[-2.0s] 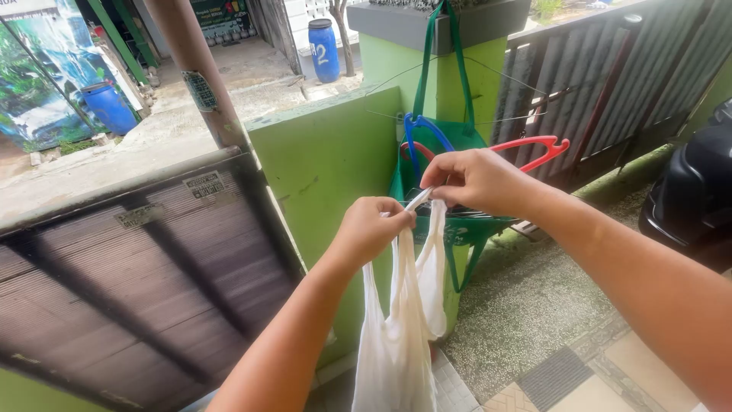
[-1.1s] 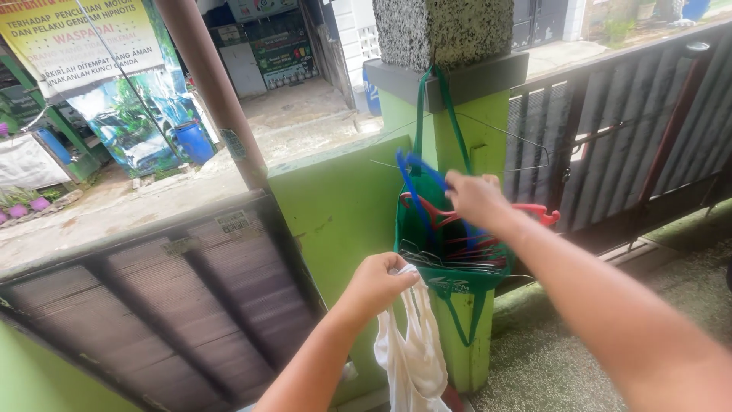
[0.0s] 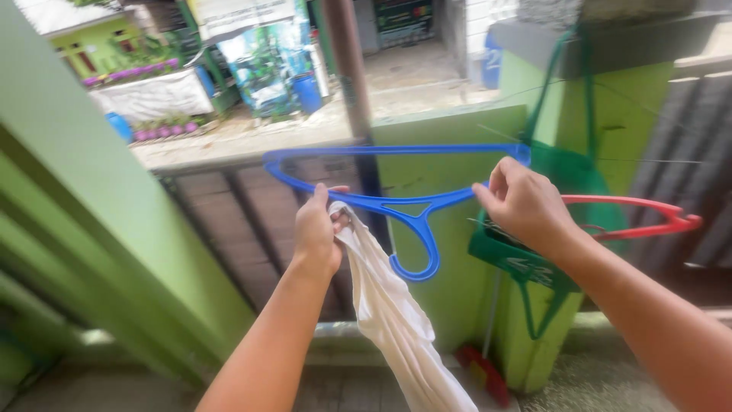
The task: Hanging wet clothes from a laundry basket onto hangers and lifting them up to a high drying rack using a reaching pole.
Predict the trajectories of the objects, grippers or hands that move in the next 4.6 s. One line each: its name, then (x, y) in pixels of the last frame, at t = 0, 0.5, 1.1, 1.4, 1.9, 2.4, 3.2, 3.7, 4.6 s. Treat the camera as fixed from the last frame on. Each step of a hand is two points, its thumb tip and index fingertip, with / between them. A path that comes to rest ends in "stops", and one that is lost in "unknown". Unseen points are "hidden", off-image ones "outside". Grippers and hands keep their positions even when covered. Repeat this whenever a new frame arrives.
white tank top: (398, 326) (298, 349) (170, 395) (145, 399) (122, 406) outside (162, 310) (218, 339) outside
blue plastic hanger: (400, 189) (343, 237) (253, 271) (211, 286) (178, 292) (149, 292) (147, 240) (150, 285) outside
left hand: (319, 186)/(343, 190) (258, 277)/(267, 259) (138, 301)/(119, 294) (109, 315)/(85, 305) (69, 321)/(43, 310) (52, 318)/(18, 303) (168, 361)/(170, 362) (224, 337)/(225, 336) outside
right hand: (478, 192)/(499, 188) (340, 223)/(334, 237) (246, 255)/(244, 277) (208, 268)/(204, 288) (179, 271)/(176, 293) (157, 269)/(150, 289) (144, 206)/(134, 217) (126, 258)/(125, 271) outside

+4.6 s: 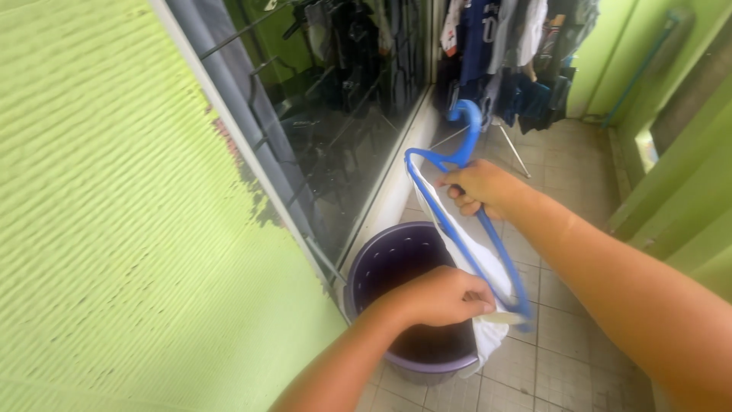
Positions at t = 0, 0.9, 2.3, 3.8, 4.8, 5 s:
white tank top: (478, 269) (280, 341) (298, 328) outside outside outside
blue plastic hanger: (463, 212) (246, 263) (256, 270) hidden hidden hidden
metal reaching pole: hidden hidden (340, 239) outside outside outside
left hand: (488, 311)/(488, 308) (261, 265)/(258, 277) (253, 299)/(250, 311) (723, 85)/(672, 41) outside outside
right hand: (445, 179)/(440, 185) (303, 242)/(302, 239) (345, 217)/(344, 214) unknown

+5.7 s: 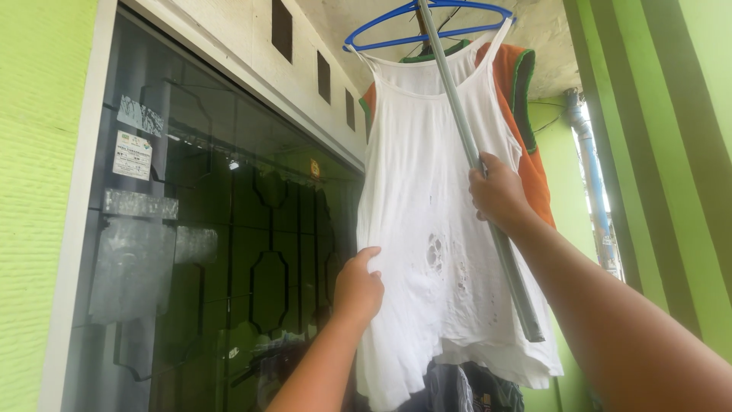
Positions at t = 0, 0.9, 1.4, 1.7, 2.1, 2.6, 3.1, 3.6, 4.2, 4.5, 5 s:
white tank top: (446, 223) (471, 335) stops
blue plastic hanger: (429, 21) (364, 55) hidden hidden hidden hidden hidden hidden hidden hidden hidden
metal reaching pole: (478, 172) (475, 193) (401, 395) outside outside outside outside outside outside outside hidden
left hand: (374, 274)/(376, 249) (359, 381)/(344, 354) outside outside outside outside outside outside outside outside outside
right hand: (472, 170)/(480, 153) (470, 191)/(473, 174) (385, 309)/(396, 307) outside outside outside outside unknown

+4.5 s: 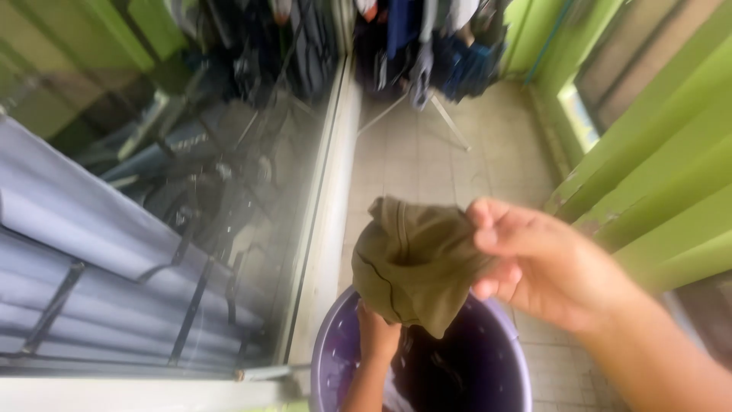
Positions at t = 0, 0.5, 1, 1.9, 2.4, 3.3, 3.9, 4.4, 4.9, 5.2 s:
olive brown T-shirt: (414, 263) outside outside outside outside outside outside hidden hidden outside
left hand: (400, 310)/(372, 288) (546, 289)/(543, 288) outside outside outside outside outside outside outside outside
right hand: (486, 237)/(484, 226) outside outside outside outside outside/(730, 361) outside unknown

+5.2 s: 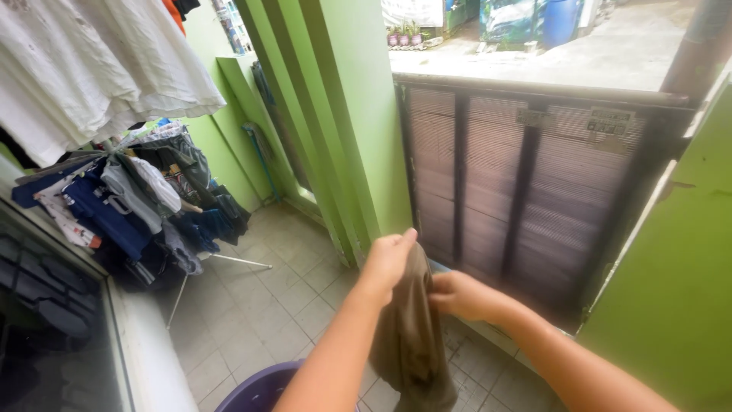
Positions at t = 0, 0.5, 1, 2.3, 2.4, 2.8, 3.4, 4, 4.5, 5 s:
olive brown T-shirt: (412, 338) (421, 322) (439, 304) (647, 398) outside outside outside (440, 360) (369, 329) (355, 262)
thin wire hanger: hidden hidden hidden hidden hidden outside outside (622, 282) (440, 286) (380, 212)
left hand: (416, 230)/(411, 256) (392, 251)/(411, 247) (442, 228)/(471, 225) (631, 287)/(685, 245) (711, 298)/outside outside (656, 259)/(633, 259) (454, 248)/(450, 247) (364, 228)/(361, 233) (336, 287)/(322, 239)
right hand: (425, 301)/(416, 298) (435, 241)/(435, 252) (423, 291)/(417, 289) outside outside outside outside (566, 280)/(560, 285) (440, 280)/(436, 280) (385, 183)/(378, 172)

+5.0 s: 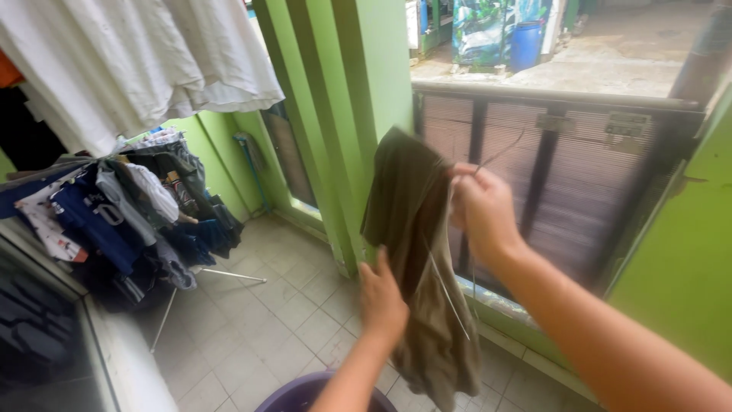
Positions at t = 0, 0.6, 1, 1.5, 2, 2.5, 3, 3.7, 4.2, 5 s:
olive brown T-shirt: (421, 263) (456, 327) (397, 305) (407, 297) (455, 266) (450, 260) outside outside outside outside
thin wire hanger: (452, 212) (421, 242) (428, 215) (372, 201) (397, 205) (397, 178) (317, 346) outside hidden outside
left hand: (392, 292)/(377, 244) (329, 284)/(296, 248) (236, 249)/(238, 242) (427, 236)/(417, 230) (354, 250)/(347, 246) (326, 375)/(302, 380) outside unknown
right hand: (457, 183)/(448, 173) (399, 217)/(393, 220) (433, 188)/(434, 198) (365, 179)/(354, 183) (391, 191)/(382, 203) (381, 134)/(376, 150) (275, 302)/(289, 310) unknown

